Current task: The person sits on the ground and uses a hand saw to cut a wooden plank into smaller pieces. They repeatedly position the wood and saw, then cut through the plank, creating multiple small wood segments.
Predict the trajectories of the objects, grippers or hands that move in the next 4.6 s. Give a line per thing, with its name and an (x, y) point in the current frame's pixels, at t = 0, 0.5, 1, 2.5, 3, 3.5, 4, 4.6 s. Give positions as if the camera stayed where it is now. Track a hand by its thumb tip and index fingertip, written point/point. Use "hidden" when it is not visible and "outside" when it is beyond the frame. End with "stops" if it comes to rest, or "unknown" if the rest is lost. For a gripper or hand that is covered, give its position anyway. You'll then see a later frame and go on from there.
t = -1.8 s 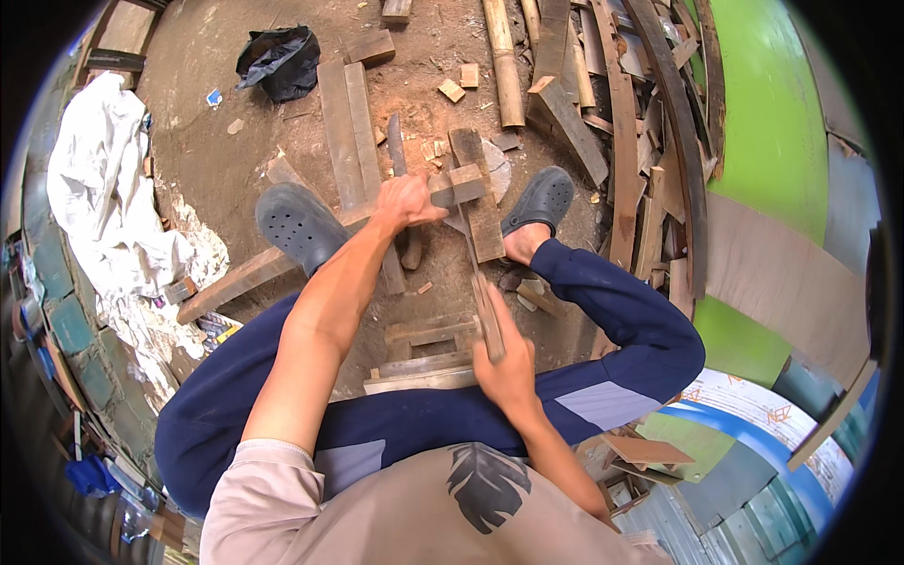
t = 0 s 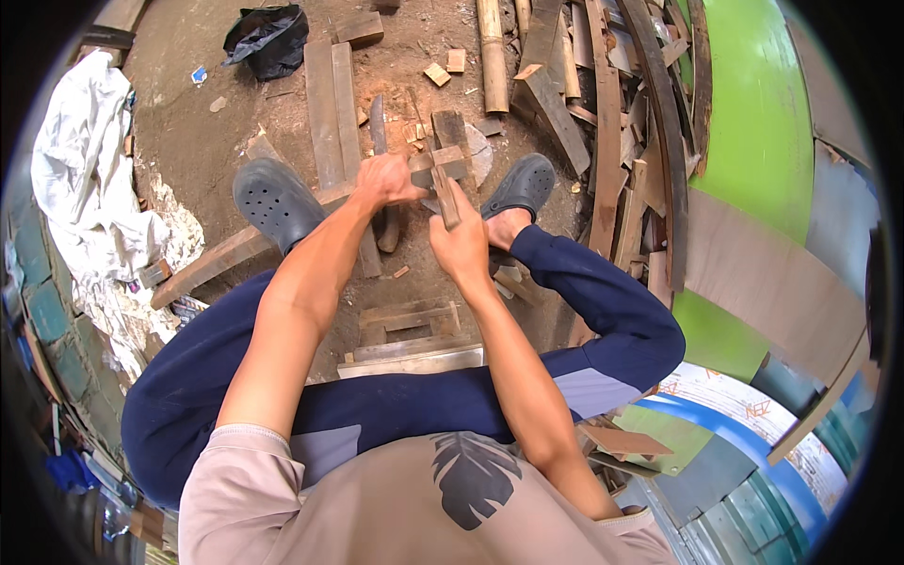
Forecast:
hand saw with wooden handle: (434, 162) (439, 212) (442, 236) (466, 279) (549, 280) (482, 260) (451, 258) (439, 206)
long wooden beam: (322, 206) (311, 205) (305, 204) (304, 204) (307, 202) (305, 210) (302, 214) (316, 207)
left hand: (423, 192)/(402, 163) (412, 191)/(390, 162) (407, 185)/(383, 161) (407, 186)/(384, 159) (420, 146)/(388, 145) (412, 188)/(394, 151) (419, 191)/(399, 156) (411, 194)/(398, 156)
right hand: (445, 235)/(454, 190) (443, 270)/(461, 216) (445, 299)/(464, 241) (472, 352)/(489, 294) (548, 370)/(568, 324) (498, 342)/(509, 291) (461, 327)/(472, 271) (441, 270)/(454, 208)

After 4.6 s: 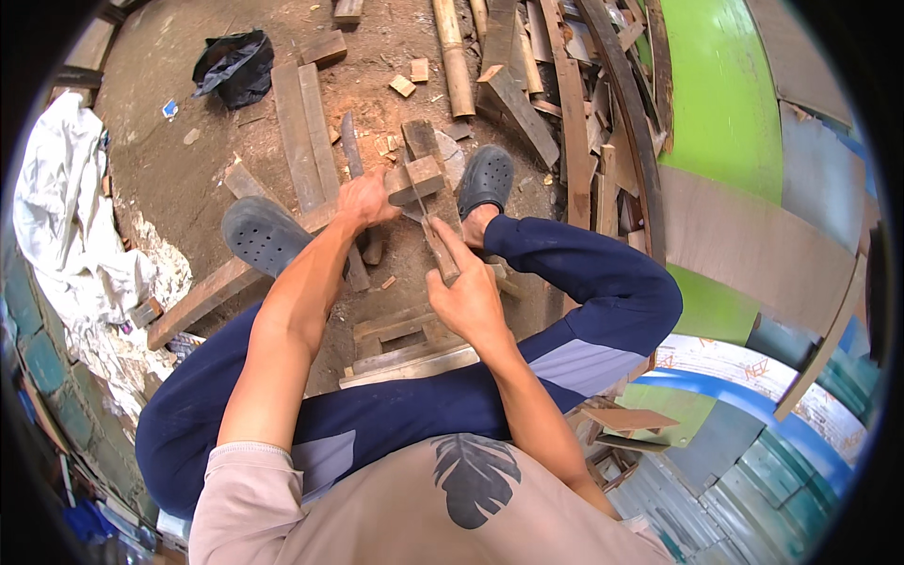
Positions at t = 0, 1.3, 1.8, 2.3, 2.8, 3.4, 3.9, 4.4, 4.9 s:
hand saw with wooden handle: (425, 219) (440, 247) (422, 178) (423, 211) (452, 274) (427, 205) (413, 174) (416, 199) (438, 255)
right hand: (433, 280)/(440, 219) (441, 294)/(446, 240) (420, 252)/(427, 203) (431, 277)/(437, 222) (453, 328)/(457, 268) (434, 279)/(442, 222) (420, 254)/(423, 205) (422, 278)/(426, 223) (436, 314)/(449, 254)

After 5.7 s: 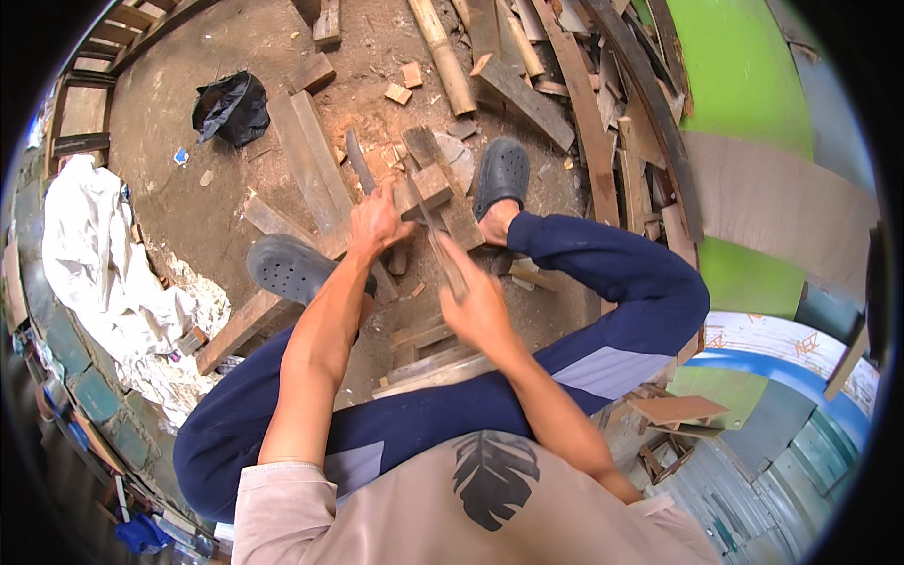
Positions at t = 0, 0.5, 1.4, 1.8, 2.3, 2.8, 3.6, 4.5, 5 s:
hand saw with wooden handle: (431, 229) (447, 255) (422, 200) (418, 205) (421, 205) (431, 245) (426, 238) (447, 272) (453, 282)
right hand: (449, 291)/(446, 236) (473, 314)/(467, 257) (454, 264)/(445, 214) (445, 263)/(439, 209) (448, 267)/(441, 210) (443, 292)/(443, 232) (440, 298)/(441, 239) (452, 332)/(456, 268) (452, 332)/(457, 271)

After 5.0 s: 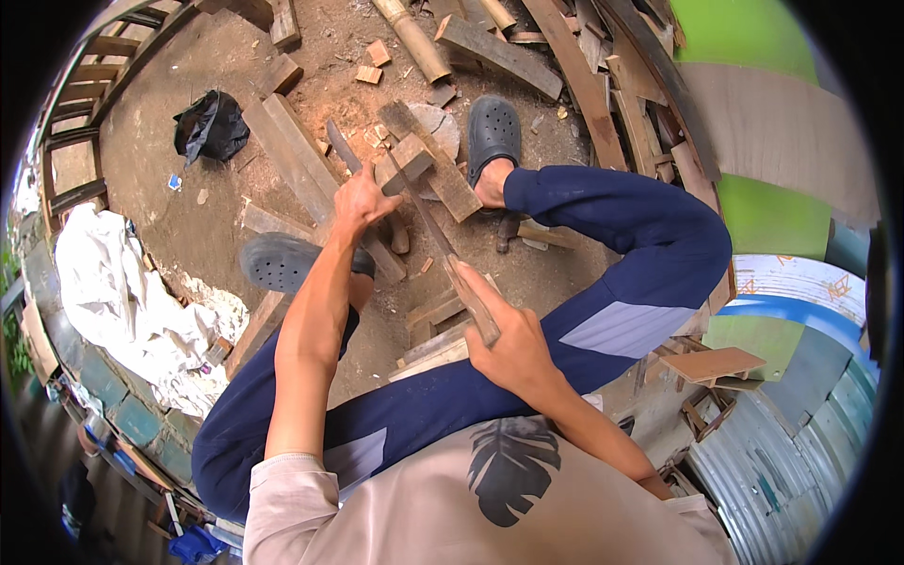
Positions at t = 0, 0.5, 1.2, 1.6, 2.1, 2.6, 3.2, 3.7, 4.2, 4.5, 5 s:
hand saw with wooden handle: (444, 250) (421, 208) (429, 229) (413, 198) (428, 229) (447, 263) (422, 219) (407, 189) (400, 171) (435, 239) (482, 301)
right hand: (450, 303)/(447, 239) (443, 273)/(437, 211) (447, 294)/(440, 225) (434, 260)/(431, 201) (447, 289)/(441, 226) (467, 330)/(458, 260) (448, 285)/(438, 220) (441, 257)/(428, 198) (429, 244)/(423, 188) (453, 302)/(445, 236) (516, 393)/(515, 317)

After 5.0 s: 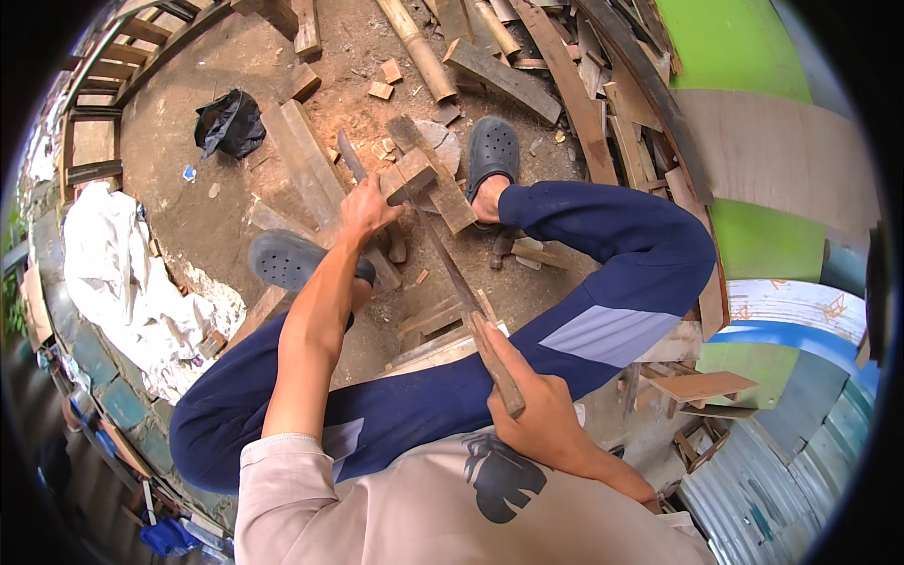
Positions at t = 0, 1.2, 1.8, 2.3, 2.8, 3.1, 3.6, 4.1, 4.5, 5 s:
hand saw with wooden handle: (465, 299) (483, 185) (487, 176) (488, 177) (483, 179) (451, 209) (435, 229) (417, 247) (408, 215) (418, 229)
long wooden beam: (323, 243) (359, 273) (343, 249) (331, 235) (343, 235) (332, 245) (325, 253) (324, 253) (327, 245) (322, 244)
left hand: (403, 207)/(376, 181) (439, 231)/(411, 207) (413, 197)/(383, 172) (390, 212)/(385, 167) (411, 211)/(382, 179) (387, 210)/(376, 186) (399, 211)/(379, 179) (403, 207)/(376, 175) (405, 208)/(377, 182) (398, 209)/(372, 185)
right hand: (495, 393)/(496, 315) (521, 243)/(521, 193) (520, 238)/(522, 191) (524, 238)/(526, 190) (519, 242)/(519, 190) (492, 267)/(482, 209) (469, 282)/(462, 225) (437, 307)/(433, 248) (426, 275)/(427, 220) (437, 295)/(433, 235)

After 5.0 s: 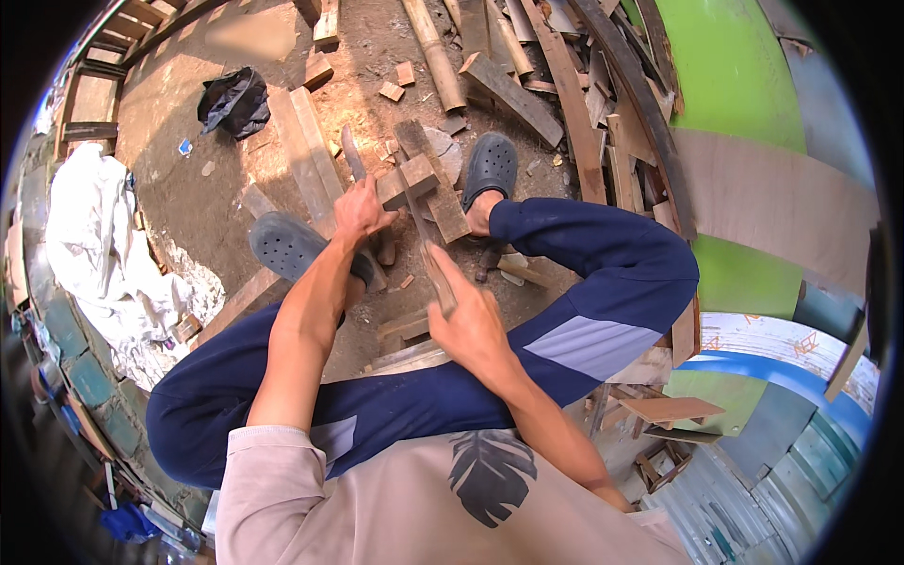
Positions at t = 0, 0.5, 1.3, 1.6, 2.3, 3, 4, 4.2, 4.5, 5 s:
hand saw with wooden handle: (422, 236) (418, 231) (432, 246) (410, 203) (409, 185) (433, 260) (404, 178) (431, 246) (409, 190) (426, 241)
right hand: (434, 303)/(436, 243) (426, 292)/(432, 232) (442, 311)/(444, 248) (423, 267)/(425, 214) (423, 244)/(428, 196) (445, 336)/(451, 269) (409, 233)/(413, 188) (432, 312)/(439, 254) (413, 246)/(421, 200) (433, 314)/(442, 249)

